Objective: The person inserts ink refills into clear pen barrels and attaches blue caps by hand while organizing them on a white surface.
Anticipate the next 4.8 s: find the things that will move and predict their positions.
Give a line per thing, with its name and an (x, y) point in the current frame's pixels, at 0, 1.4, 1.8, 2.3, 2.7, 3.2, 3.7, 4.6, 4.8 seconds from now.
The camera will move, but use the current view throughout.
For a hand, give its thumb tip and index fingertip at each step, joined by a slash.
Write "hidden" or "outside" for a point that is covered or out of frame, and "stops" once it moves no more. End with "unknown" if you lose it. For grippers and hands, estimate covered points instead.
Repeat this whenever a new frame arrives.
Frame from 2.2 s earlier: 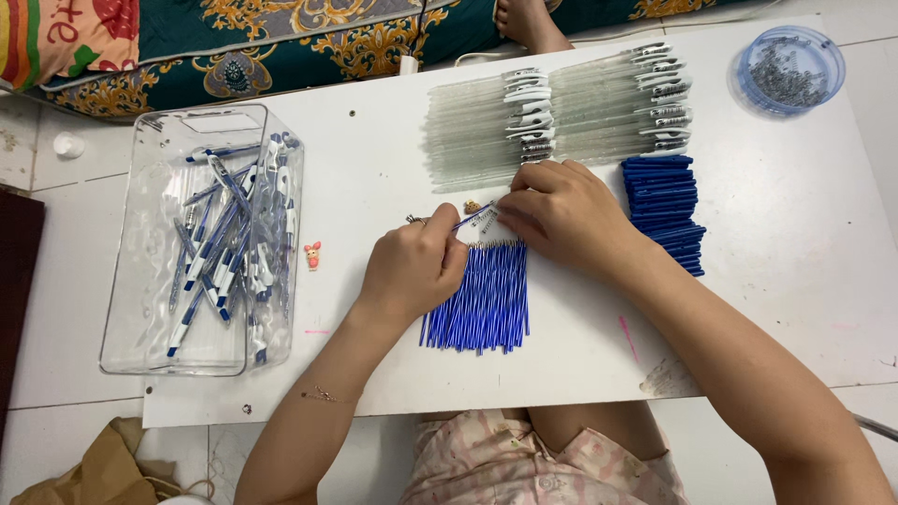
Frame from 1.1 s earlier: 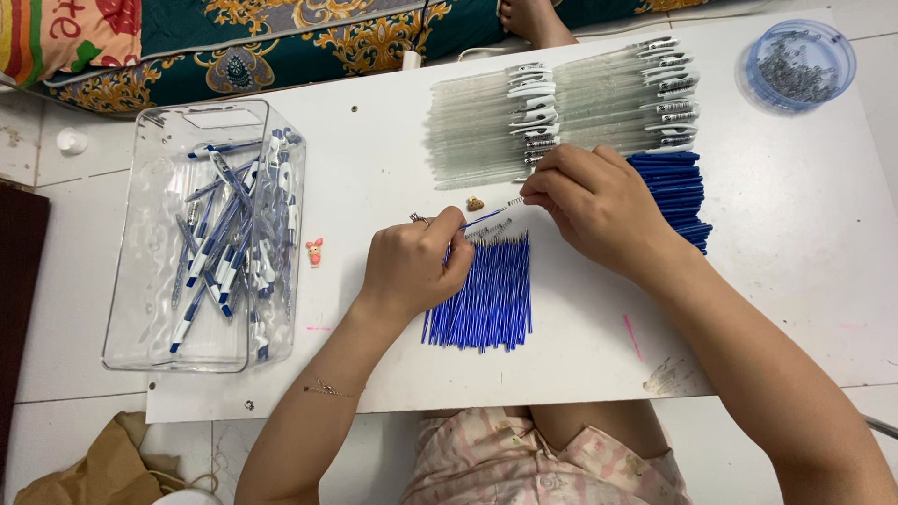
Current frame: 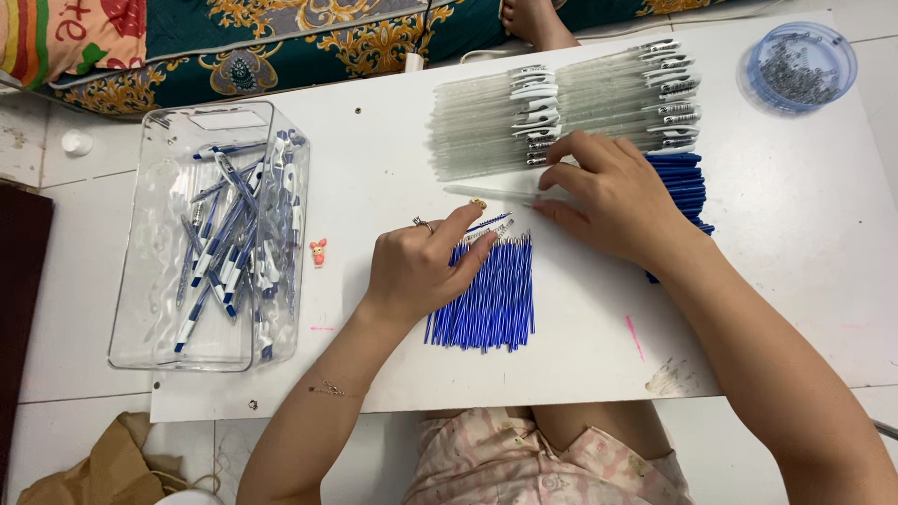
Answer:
blue ink refill: (480, 226) (521, 223) hidden hidden hidden hidden hidden hidden hidden
clear pen barrel: (505, 194) (530, 216) (413, 203) (448, 232) (473, 247) (482, 226) (489, 218) (494, 217) (496, 221)
blue pen cap: hidden hidden hidden (678, 282) (677, 304) (588, 251) (562, 179) (540, 218) (540, 223)
left hand: (485, 235)/(479, 213) (484, 276)/(516, 231) (401, 220)/(410, 198) (447, 233)/(453, 223) (490, 257)/(490, 242) (475, 233)/(499, 211) (474, 216)/(492, 207) (475, 211)/(485, 209) (480, 214)/(487, 213)
right hand: (541, 202)/(546, 184) (491, 251)/(492, 255) (672, 258)/(667, 266) (702, 289)/(697, 293) (694, 315)/(685, 300) (603, 271)/(607, 270) (572, 190)/(577, 188) (553, 216)/(548, 215) (551, 221)/(543, 218)

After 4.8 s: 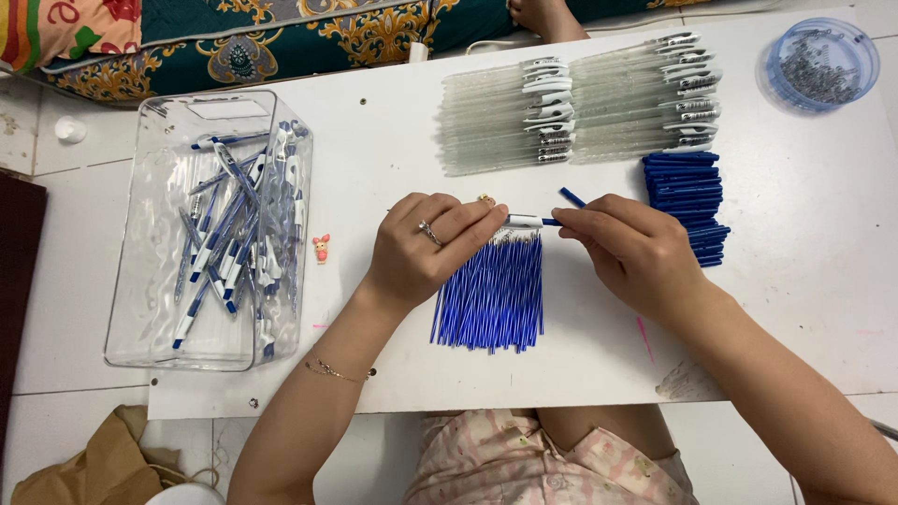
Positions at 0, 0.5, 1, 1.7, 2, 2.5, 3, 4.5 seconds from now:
clear pen barrel: (509, 220) (512, 224) (520, 238) (235, 147) (247, 173) stops
blue ink refill: hidden hidden hidden hidden hidden (540, 257) (545, 260) (552, 312)
left hand: (492, 212)/(499, 211) (496, 216)/(505, 213) (509, 229)/(516, 227) (268, 192)/(251, 162) (529, 263)/(528, 252) (553, 330)/(546, 302) (550, 334)/(548, 310) (474, 195)/(477, 179)
right hand: (563, 220)/(556, 217) (567, 219)/(553, 224) (552, 239)/(545, 216) (545, 216)/(531, 214) (543, 213)/(535, 222) (551, 213)/(553, 215) (564, 209)/(560, 218) (564, 274)/(565, 276)

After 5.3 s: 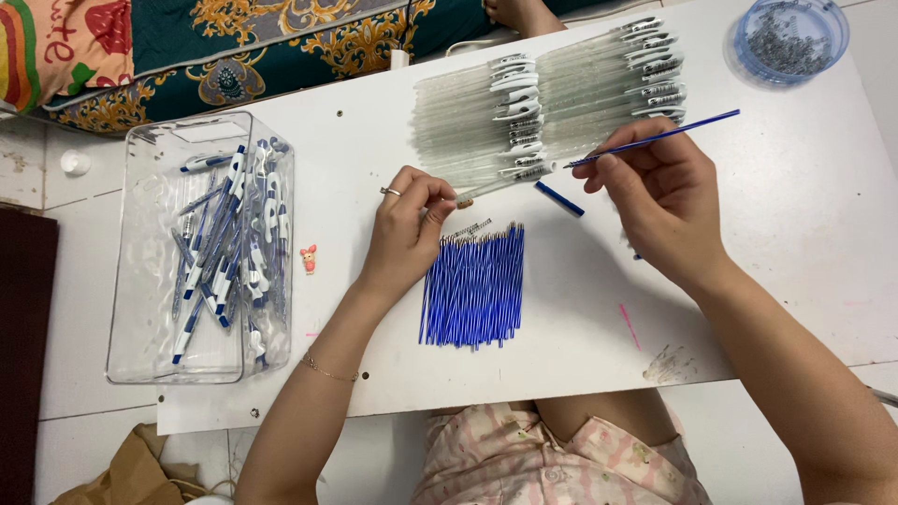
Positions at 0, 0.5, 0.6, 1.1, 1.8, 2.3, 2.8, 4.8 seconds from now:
blue pen cap: (560, 199) (560, 199) (560, 199) (558, 202) (565, 168) (558, 179) (550, 194) (325, 84)
blue ink refill: (652, 139) (648, 148) (640, 157) (503, 56) (465, 172) (461, 183) (465, 198) hidden
clear pen barrel: (502, 184) (508, 189) (509, 190) (467, 143) (475, 171) (471, 182) (475, 199) (285, 140)
left hand: (453, 198)/(451, 202) (458, 202)/(458, 206) (460, 203)/(459, 207) (442, 196)/(440, 184) (424, 182)/(428, 175) (410, 178)/(419, 178) (406, 185)/(417, 188) (245, 189)/(253, 168)
right hand: (603, 163)/(603, 151) (596, 169)/(594, 157) (581, 179)/(580, 169) (580, 203)/(586, 201) (612, 167)/(607, 168) (604, 175)/(602, 175) (585, 184)/(574, 189) (546, 208)/(528, 197)

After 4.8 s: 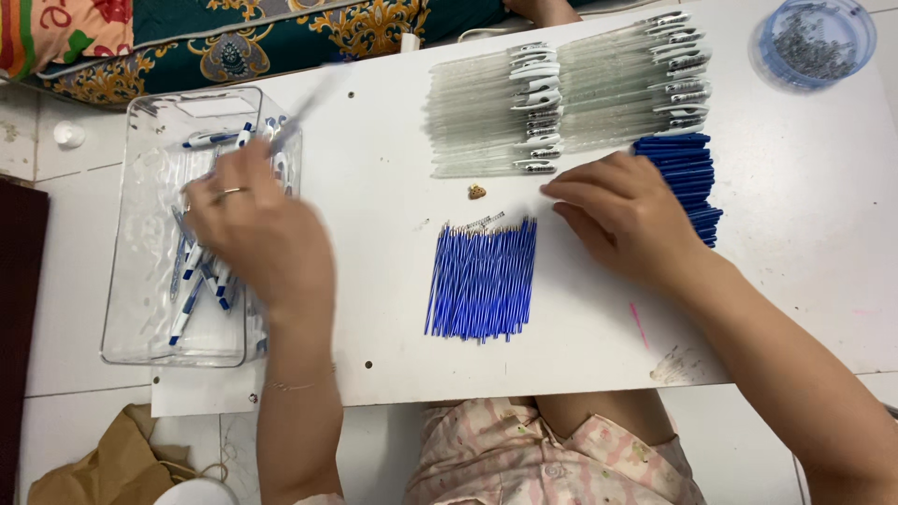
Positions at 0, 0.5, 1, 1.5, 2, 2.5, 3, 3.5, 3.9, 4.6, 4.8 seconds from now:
blue pen cap: (341, 63) (232, 124) stops
clear pen barrel: (297, 119) (230, 151) (229, 178) stops
blue ink refill: hidden hidden hidden (541, 259) (544, 268) (546, 264) (548, 267) (534, 303) (522, 288) (693, 125) (686, 132)
clear pen barrel: hidden hidden (495, 173) (495, 173) (495, 173) (495, 173) (495, 173) (495, 173) (499, 171) (511, 175) (525, 182)
small metal spring: (494, 217) (499, 214) (528, 179) (527, 174) (541, 194) (556, 226) (557, 245) hidden hidden (608, 166) hidden
left hand: (253, 169)/(263, 147) (261, 204)/(248, 170) (542, 301)/(541, 264) (545, 315)/(540, 276) (544, 322)/(541, 288) (544, 322)/(542, 290) (548, 325)/(543, 292) (539, 289)/(537, 268) (448, 186)/(455, 172) (442, 190)/(456, 188) (456, 195)/(468, 195)
right hand: (562, 203)/(545, 191) (553, 212)/(505, 210) (563, 192)/(550, 197) (545, 194)/(544, 186) (558, 192)/(560, 190) (572, 209)/(566, 211) (576, 222)/(565, 237) (555, 271)/(554, 268) (557, 267)/(548, 270) (627, 161)/(626, 151) (618, 163)/(618, 153)

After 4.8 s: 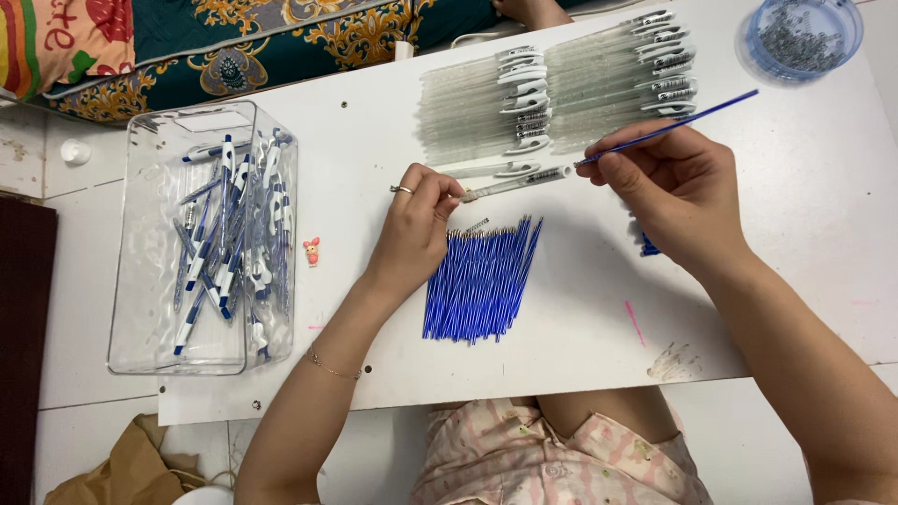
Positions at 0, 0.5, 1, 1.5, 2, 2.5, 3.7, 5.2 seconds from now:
blue ink refill: (668, 128) (655, 156) (464, 165) (476, 166) (483, 174) (491, 182) (505, 206) hidden
clear pen barrel: (516, 182) (522, 191) (467, 159) (483, 158) (497, 167) (508, 179) (519, 206) (214, 162)
blue pen cap: hidden hidden (669, 253) (614, 287) (623, 154) (604, 167) (585, 203) hidden
small metal spring: (477, 224) (477, 224) (477, 224) (477, 224) (477, 224) (477, 224) (477, 224) (515, 214)
left hand: (448, 198)/(460, 197) (457, 202)/(468, 202) (450, 191)/(458, 195) (445, 191)/(455, 189) (432, 186)/(447, 191) (431, 192)/(450, 196) (429, 228)/(460, 208) (264, 209)/(244, 214)
right hand: (603, 160)/(603, 151) (588, 184)/(588, 170) (696, 249)/(690, 264) (649, 291)/(644, 293) (664, 146)/(656, 151) (651, 158)/(639, 164) (594, 202)/(591, 198) (527, 229)/(519, 200)

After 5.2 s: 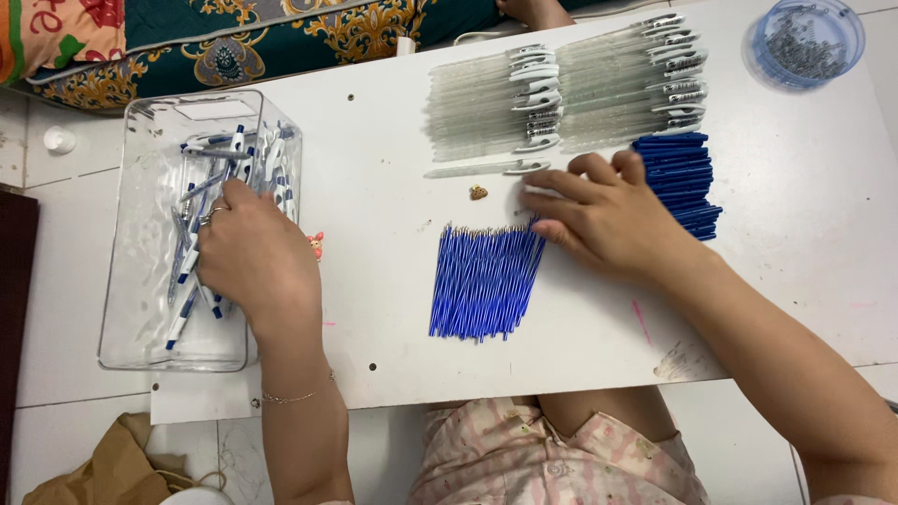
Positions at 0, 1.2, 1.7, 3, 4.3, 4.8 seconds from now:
clear pen barrel: (217, 151) (230, 137) stops
blue ink refill: hidden (550, 269) (551, 262) (554, 275) (692, 152) (658, 157)
clear pen barrel: (487, 170) (487, 170) (487, 170) (487, 170) (485, 171) (509, 197)
small metal spring: (523, 212) (550, 201) (555, 191) (563, 221) (610, 202) (581, 183)
left hand: (267, 202)/(246, 206) (548, 344)/(547, 309) (545, 339)/(547, 314) (539, 331)/(551, 315) (438, 189)/(449, 174) (445, 206)/(472, 203)
right hand: (535, 227)/(526, 198) (566, 193)/(568, 192) (571, 184)/(577, 185) (582, 208)/(575, 212) (639, 189)/(642, 185) (609, 180)/(608, 177)

